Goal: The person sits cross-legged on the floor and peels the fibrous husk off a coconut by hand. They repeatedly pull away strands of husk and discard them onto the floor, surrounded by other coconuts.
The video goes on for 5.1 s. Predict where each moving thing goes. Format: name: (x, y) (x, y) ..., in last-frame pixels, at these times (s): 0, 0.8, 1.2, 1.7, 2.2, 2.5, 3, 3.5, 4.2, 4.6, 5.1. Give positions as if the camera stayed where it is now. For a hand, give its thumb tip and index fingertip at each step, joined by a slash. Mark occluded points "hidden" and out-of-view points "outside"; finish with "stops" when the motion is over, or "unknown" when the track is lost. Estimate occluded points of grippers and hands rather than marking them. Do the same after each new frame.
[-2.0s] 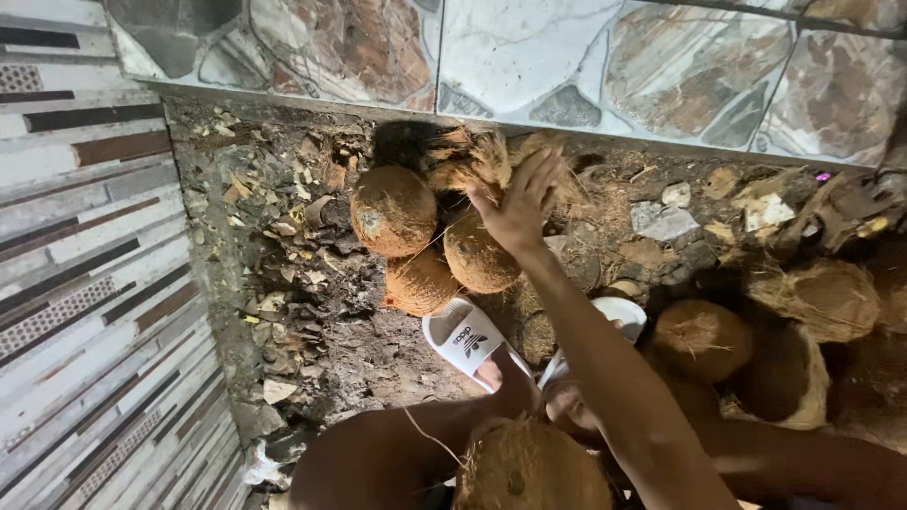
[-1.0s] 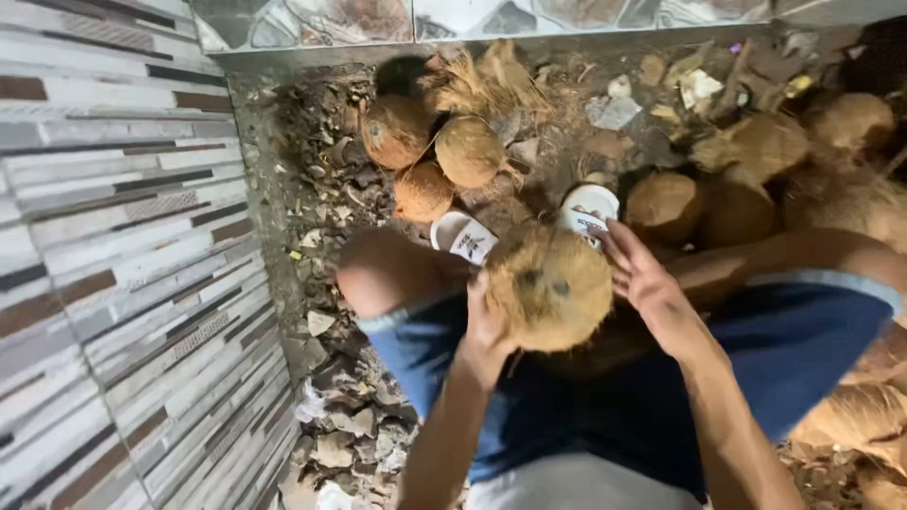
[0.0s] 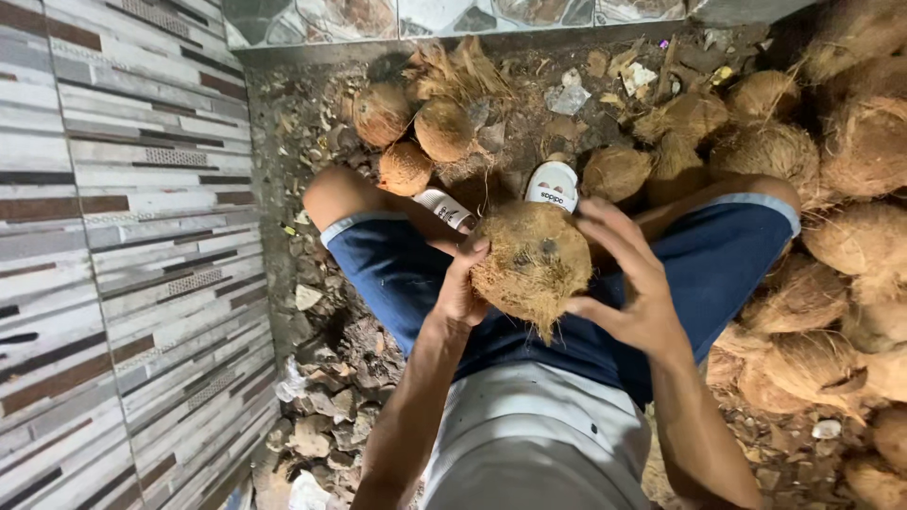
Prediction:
brown fibrous coconut: (530, 261) (518, 245) (531, 251) (519, 241) (509, 240) (507, 244) (512, 234) (498, 242) (503, 223) (512, 238) (505, 247)
left hand: (488, 246)/(494, 233) (478, 235)/(488, 218) (487, 225)/(513, 228) (490, 222)/(481, 213) (470, 220)/(476, 207) (471, 228)/(481, 210) (481, 227)/(471, 202) (474, 235)/(469, 200) (477, 234)/(461, 175) (477, 230)/(484, 191) (472, 233)/(484, 200)
right hand: (560, 314)/(578, 230) (571, 262)/(556, 248) (565, 276)/(543, 274) (566, 222)/(544, 236) (552, 270)/(533, 253) (540, 285)/(528, 278) (571, 221)/(547, 237) (531, 276)/(518, 274) (574, 226)/(551, 247) (558, 238)/(535, 252) (533, 292)/(521, 285)

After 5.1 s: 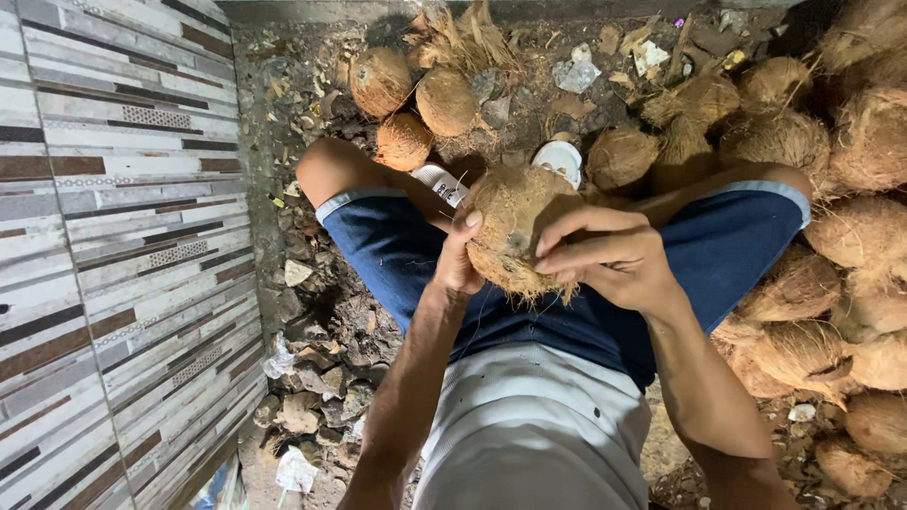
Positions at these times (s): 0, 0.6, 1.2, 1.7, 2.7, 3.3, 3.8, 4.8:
tuft of husk fibres: hidden hidden hidden hidden hidden hidden (606, 230) (587, 230)
left hand: (485, 212)/(494, 178) (470, 213)/(489, 182) (475, 213)/(486, 191) (483, 214)/(499, 197) (479, 212)/(504, 197) (489, 204)/(508, 188) (488, 203)/(505, 192) (463, 202)/(492, 191)
right hand: (557, 277)/(546, 270) (545, 255)/(527, 272) (578, 217)/(558, 234) (562, 227)/(547, 235) (555, 236)/(552, 239) (562, 264)/(554, 255) (581, 209)/(562, 223) (539, 238)/(544, 216)

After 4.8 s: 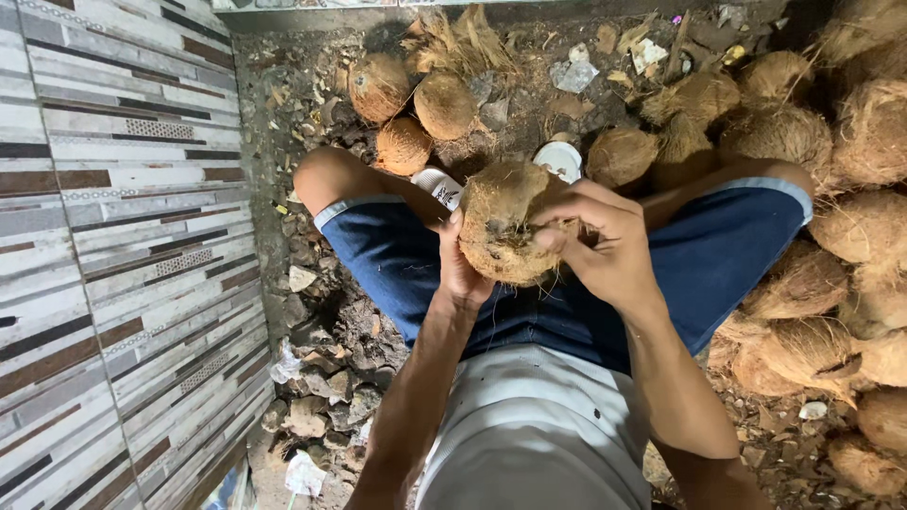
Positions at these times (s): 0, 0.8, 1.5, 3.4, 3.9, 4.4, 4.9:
brown fibrous coconut: (513, 222) (530, 233) (531, 223) (490, 194) (486, 210) (483, 224) (484, 194)
tuft of husk fibres: (581, 231) (604, 249) (614, 218) (482, 47) (470, 15) (470, 23) (479, 36)
left hand: (459, 206)/(489, 194) (460, 196)/(504, 184) (484, 194)/(504, 184) (456, 183)/(465, 186) unknown
right hand: (532, 240)/(537, 218) (552, 240)/(552, 250) (600, 189)/(575, 207) (518, 93)/(523, 77) (415, 10)/(470, 12) (423, 16)/(466, 24) (555, 118)/(533, 179)

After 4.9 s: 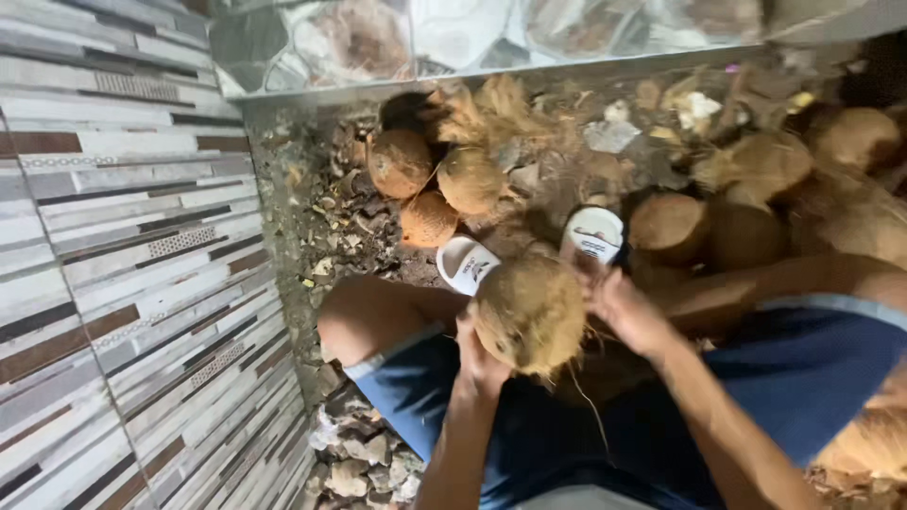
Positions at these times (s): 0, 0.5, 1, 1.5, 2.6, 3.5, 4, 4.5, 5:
brown fibrous coconut: (530, 312) (600, 415) (593, 409) (604, 436) (598, 430) (581, 423) (593, 410) (587, 411) (592, 406)
left hand: (471, 301)/(515, 282) (495, 458)/(512, 340) (538, 379)/(535, 324) (559, 386)/(566, 343) (563, 379)/(566, 340) (545, 383)/(540, 332) (556, 377)/(551, 324) (547, 378)/(537, 313) (547, 373)/(552, 320)
right hand: (615, 255)/(589, 315) outside/(672, 357) outside/(674, 403) outside/(637, 498) outside/(639, 498) outside (675, 472)/(644, 468) outside/(631, 492) (674, 462)/(649, 449)

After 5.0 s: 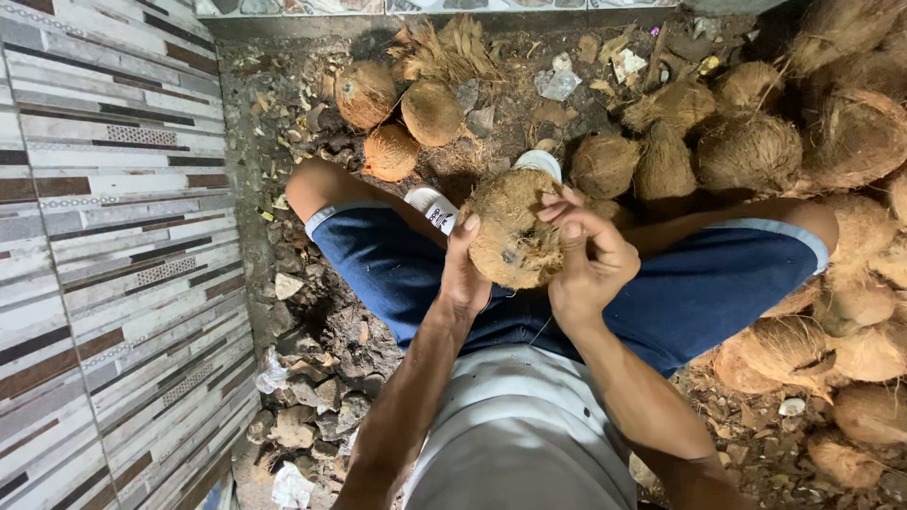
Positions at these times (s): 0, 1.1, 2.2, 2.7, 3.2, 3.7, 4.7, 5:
brown fibrous coconut: (517, 228) (520, 241) (525, 235) (519, 240) (526, 242) (523, 243) (524, 255) (535, 259)
left hand: (483, 216)/(492, 193) (502, 220)/(490, 195) (506, 217)/(500, 194) (496, 218)/(497, 196) (504, 228)/(487, 200) (500, 223)/(487, 190) (489, 231)/(514, 202) (516, 259)/(528, 206)
right hand: (572, 221)/(556, 225) (562, 235)/(546, 247) (576, 220)/(559, 235) (553, 257)/(539, 256) (568, 212)/(552, 235) (558, 250)/(538, 256) (559, 263)/(539, 275) (589, 235)/(563, 270)

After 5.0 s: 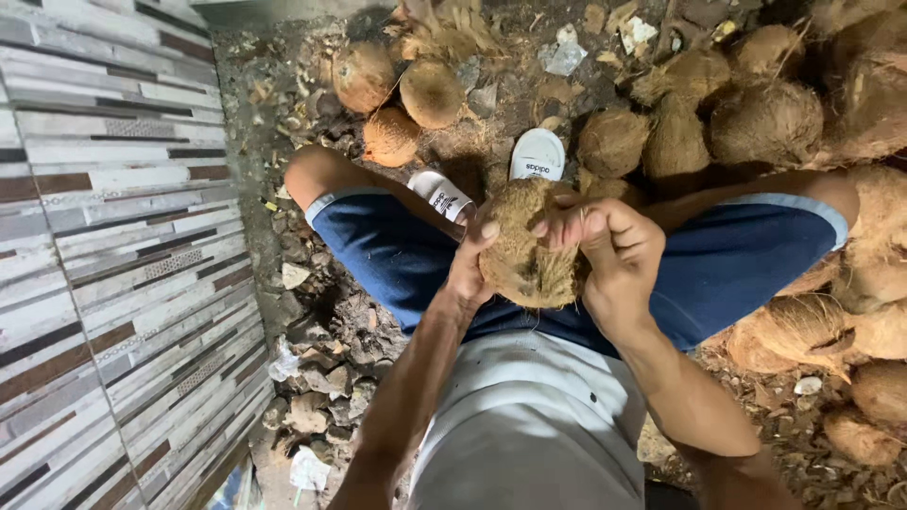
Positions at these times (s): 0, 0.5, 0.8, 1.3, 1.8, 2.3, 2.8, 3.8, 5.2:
brown fibrous coconut: (531, 242) (525, 237) (523, 228) (512, 233) (533, 236) (549, 218) (533, 253) (533, 259) (528, 253)
left hand: (513, 243)/(526, 187) (499, 213)/(500, 175) (502, 208)/(498, 162) (490, 209)/(510, 176) (515, 210)/(520, 190) (516, 206)/(501, 175) (526, 200)/(537, 200) (518, 206)/(539, 207) (501, 210)/(527, 199)
right hand: (584, 216)/(560, 253) (597, 218)/(570, 248) (567, 286)/(535, 223) (554, 264)/(521, 242) (618, 217)/(582, 254) (636, 212)/(593, 233) (566, 287)/(540, 273) (557, 250)/(532, 267) (597, 228)/(576, 271)

